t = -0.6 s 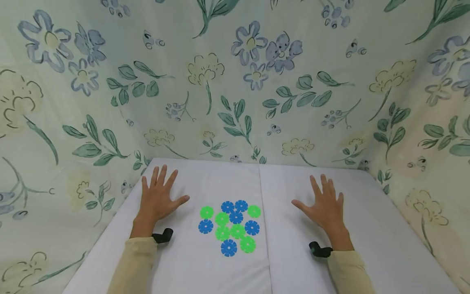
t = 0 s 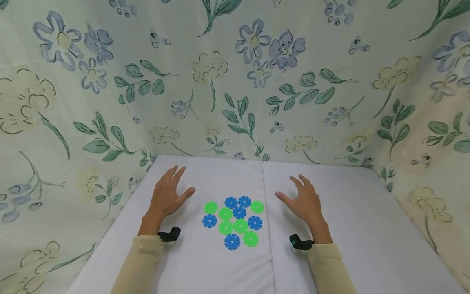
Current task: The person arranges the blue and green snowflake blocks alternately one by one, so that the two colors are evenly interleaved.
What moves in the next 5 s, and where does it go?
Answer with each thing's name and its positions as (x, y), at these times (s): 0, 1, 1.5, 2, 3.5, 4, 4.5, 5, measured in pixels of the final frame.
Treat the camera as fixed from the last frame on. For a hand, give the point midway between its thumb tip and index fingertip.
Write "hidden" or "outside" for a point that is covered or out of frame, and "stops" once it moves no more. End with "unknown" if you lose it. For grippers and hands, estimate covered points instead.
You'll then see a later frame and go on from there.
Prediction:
blue snowflake block: (210, 220) (210, 220) (210, 220) (210, 220) (211, 221) (211, 221) (211, 220) (200, 201)
left hand: (192, 179) (205, 202) (210, 212) (211, 221) (213, 223) (214, 224) (214, 222) (201, 204)
right hand: (289, 185) (267, 198) (263, 205) (263, 206) stops

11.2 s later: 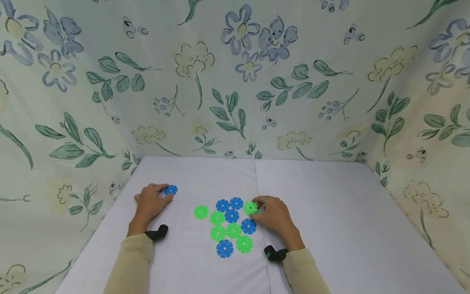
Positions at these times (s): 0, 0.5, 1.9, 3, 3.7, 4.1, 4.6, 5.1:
green snowflake block: (250, 207) (252, 208) (221, 179) (190, 184) (185, 191) stops
right hand: (255, 210) (256, 211) (224, 181) (192, 184) (188, 191) stops

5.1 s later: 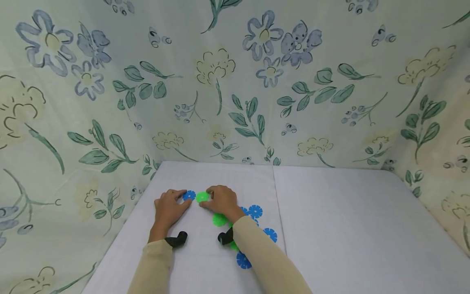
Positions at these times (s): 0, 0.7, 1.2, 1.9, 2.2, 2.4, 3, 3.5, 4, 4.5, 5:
right hand: (206, 198) (206, 190) (213, 195) (247, 195) (262, 202) (271, 207) (276, 221) (274, 232) (272, 236) stops

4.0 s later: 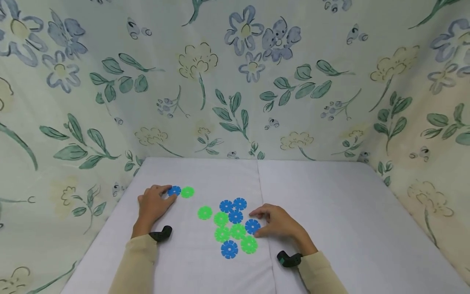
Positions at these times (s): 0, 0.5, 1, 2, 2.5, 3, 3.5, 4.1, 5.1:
blue snowflake block: (253, 226) (253, 226) (253, 228) (254, 228) (253, 226) (253, 217) (247, 200) (229, 184) (202, 183)
right hand: (256, 227) (255, 229) (256, 230) (256, 230) (256, 228) (255, 220) (249, 203) (230, 185) (204, 183)

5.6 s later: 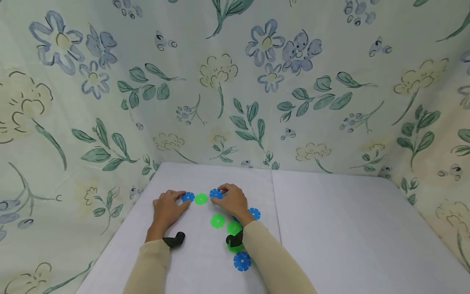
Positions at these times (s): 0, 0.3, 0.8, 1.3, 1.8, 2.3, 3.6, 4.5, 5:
right hand: (218, 195) (217, 198) (217, 199) (217, 200) (217, 201) (218, 198) (246, 199) (271, 227) (269, 246)

